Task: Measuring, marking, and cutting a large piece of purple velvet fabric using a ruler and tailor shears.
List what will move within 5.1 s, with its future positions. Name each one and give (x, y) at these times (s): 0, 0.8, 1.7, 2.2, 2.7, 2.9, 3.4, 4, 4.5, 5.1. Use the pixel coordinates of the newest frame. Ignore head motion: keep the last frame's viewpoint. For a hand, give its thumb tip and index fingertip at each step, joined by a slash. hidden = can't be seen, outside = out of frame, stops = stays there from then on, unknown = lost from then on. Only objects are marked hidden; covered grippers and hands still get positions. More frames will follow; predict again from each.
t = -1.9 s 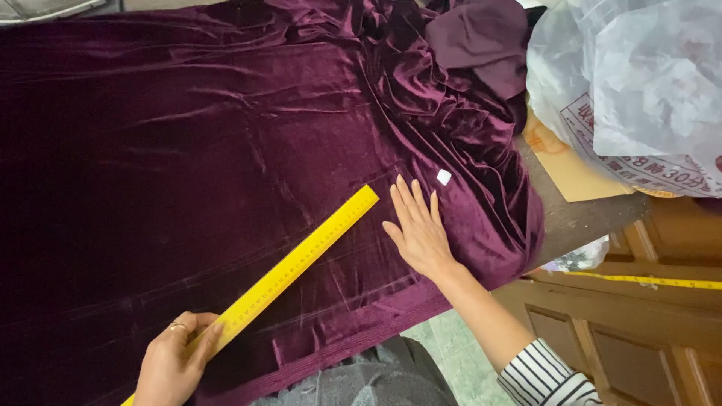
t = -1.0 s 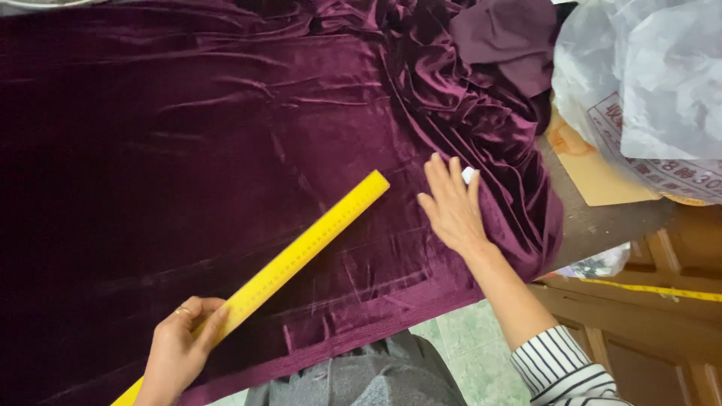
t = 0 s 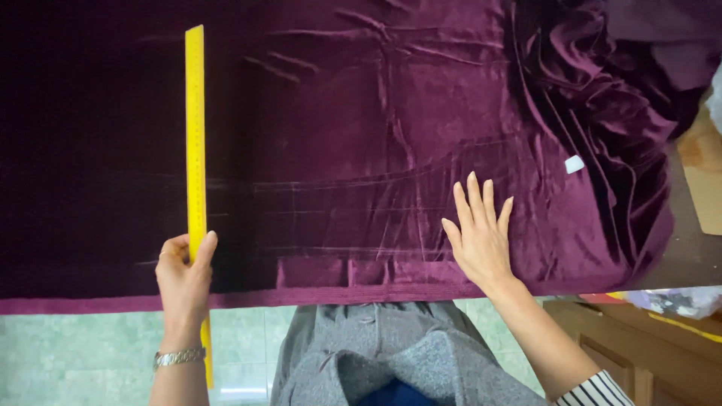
yellow ruler: (197, 203) (107, 230) (36, 296) (65, 273) (52, 241) (44, 242) (47, 238) (51, 236) (67, 236) (63, 238)
left hand: (212, 236)/(200, 241) (129, 266)/(144, 277) outside outside outside outside outside outside outside outside
right hand: (445, 221)/(456, 185) (505, 215)/(517, 181) (229, 278)/(232, 266) (243, 247)/(258, 237) (230, 228)/(237, 224) (224, 233)/(233, 230) (222, 235)/(230, 232) (222, 230)/(231, 226) (237, 230)/(245, 227) (230, 231)/(240, 228)

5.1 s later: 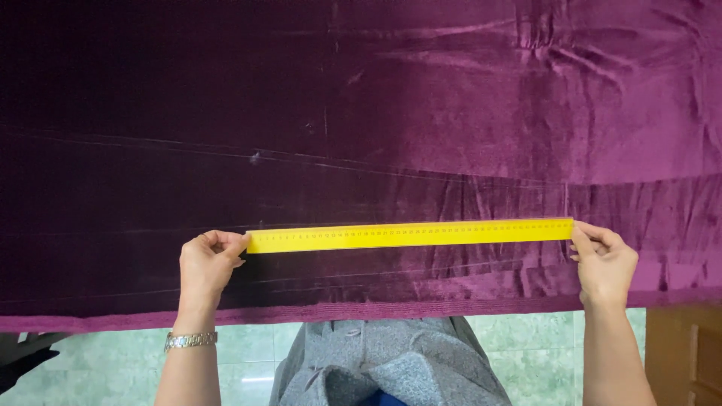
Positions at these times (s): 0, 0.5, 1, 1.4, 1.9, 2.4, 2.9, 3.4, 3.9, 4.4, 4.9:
yellow ruler: (410, 235) (412, 234) (409, 234) (225, 169) (367, 261) (425, 199) (397, 199) (396, 204) (398, 206) (415, 206) (421, 206)
left hand: (248, 235)/(245, 244) (248, 234)/(245, 244) (239, 227)/(237, 236) (254, 174)/(251, 164) (366, 280)/(364, 286) (248, 216)/(247, 203) (244, 203)/(238, 203) (251, 205)/(246, 209) (252, 208)/(246, 209) (248, 211)/(246, 210) (247, 212)/(246, 215)
right hand: (574, 228)/(576, 224) (574, 227)/(577, 224) (587, 226)/(589, 230) (425, 264)/(429, 248) (558, 182)/(553, 170) (637, 181)/(649, 180) (588, 200)/(591, 194) (588, 212)/(582, 200) stops

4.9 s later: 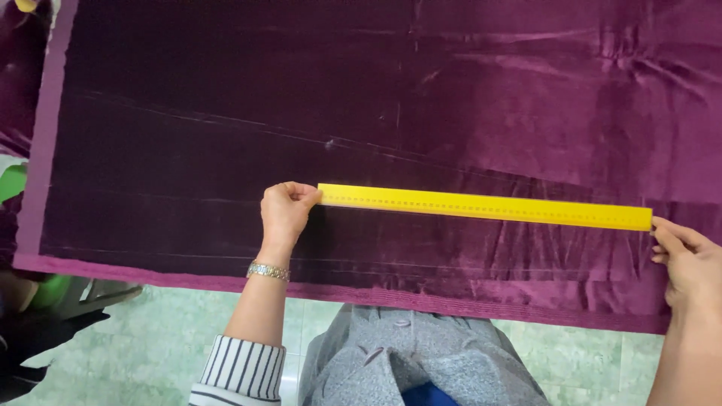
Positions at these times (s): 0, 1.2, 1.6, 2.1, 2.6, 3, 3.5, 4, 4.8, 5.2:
yellow ruler: (483, 206) (481, 207) (469, 205) (453, 201) (458, 200) (467, 199) (469, 206) stops
left hand: (318, 194)/(316, 196) (318, 195)/(317, 197) (325, 196)/(325, 196) (329, 204)/(328, 196) (333, 204)/(332, 192) (343, 202)/(343, 195) (337, 216)/(336, 203) (329, 220)/(330, 200) stops
right hand: (657, 230)/(658, 218) (658, 231)/(660, 219) (658, 230)/(661, 220) (664, 231)/(659, 217) (669, 229)/(663, 213) (666, 226)/(668, 213) (491, 166)/(487, 154) (441, 171)/(439, 153) (419, 168)/(417, 157) (411, 173)/(412, 164)

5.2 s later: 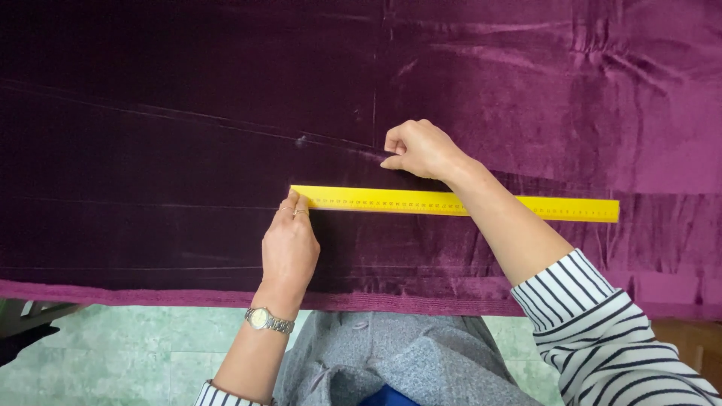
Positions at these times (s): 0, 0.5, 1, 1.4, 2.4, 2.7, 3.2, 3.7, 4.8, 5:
right hand: (390, 170)/(391, 161) (390, 163)/(391, 156) (392, 168)/(394, 158) (419, 173)/(419, 165) (445, 168)/(444, 162) (433, 220)/(436, 218) (416, 298)/(407, 287) (421, 294)/(406, 281) stops

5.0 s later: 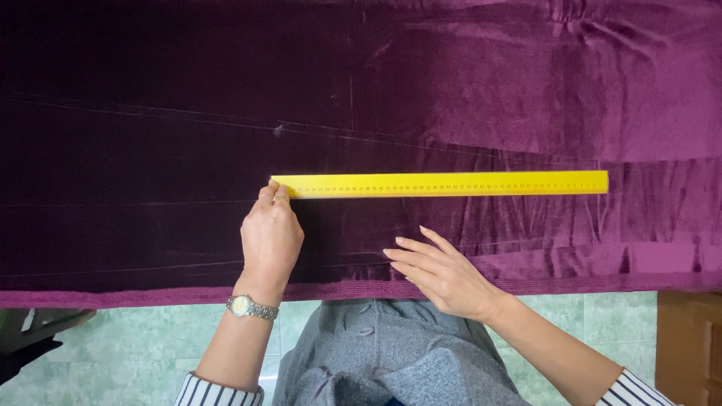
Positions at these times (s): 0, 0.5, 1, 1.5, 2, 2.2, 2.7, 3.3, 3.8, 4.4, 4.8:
yellow ruler: (439, 184) (436, 184) (424, 186) stops
right hand: (407, 278)/(393, 267) (404, 261)/(394, 246) (517, 128)/(505, 122) (491, 149)/(491, 139) (480, 155)/(487, 156) (481, 155)/(488, 155) (488, 147)/(494, 139) (504, 157)/(504, 147) (502, 155)/(507, 156) (504, 153)/(507, 153) (600, 148)/(588, 144)

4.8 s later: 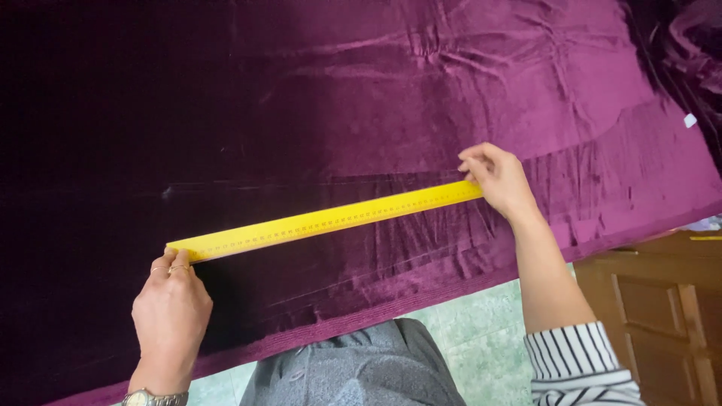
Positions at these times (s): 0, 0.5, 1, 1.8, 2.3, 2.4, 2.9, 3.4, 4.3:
left hand: (179, 270)/(180, 252) (184, 272)/(179, 252) (182, 271)/(179, 252) (185, 252)/(169, 226) (220, 275)/(180, 239) (229, 288)/(186, 248) (196, 280)/(158, 252) (148, 271)/(161, 262) (132, 259)/(134, 264)
right hand: (470, 162)/(461, 160) (483, 196)/(476, 193) (449, 172)/(434, 174) (479, 189)/(477, 166) (492, 214)/(511, 187) (479, 220)/(501, 191) (488, 218)/(498, 193) (473, 211)/(465, 197) (475, 204)/(473, 190)

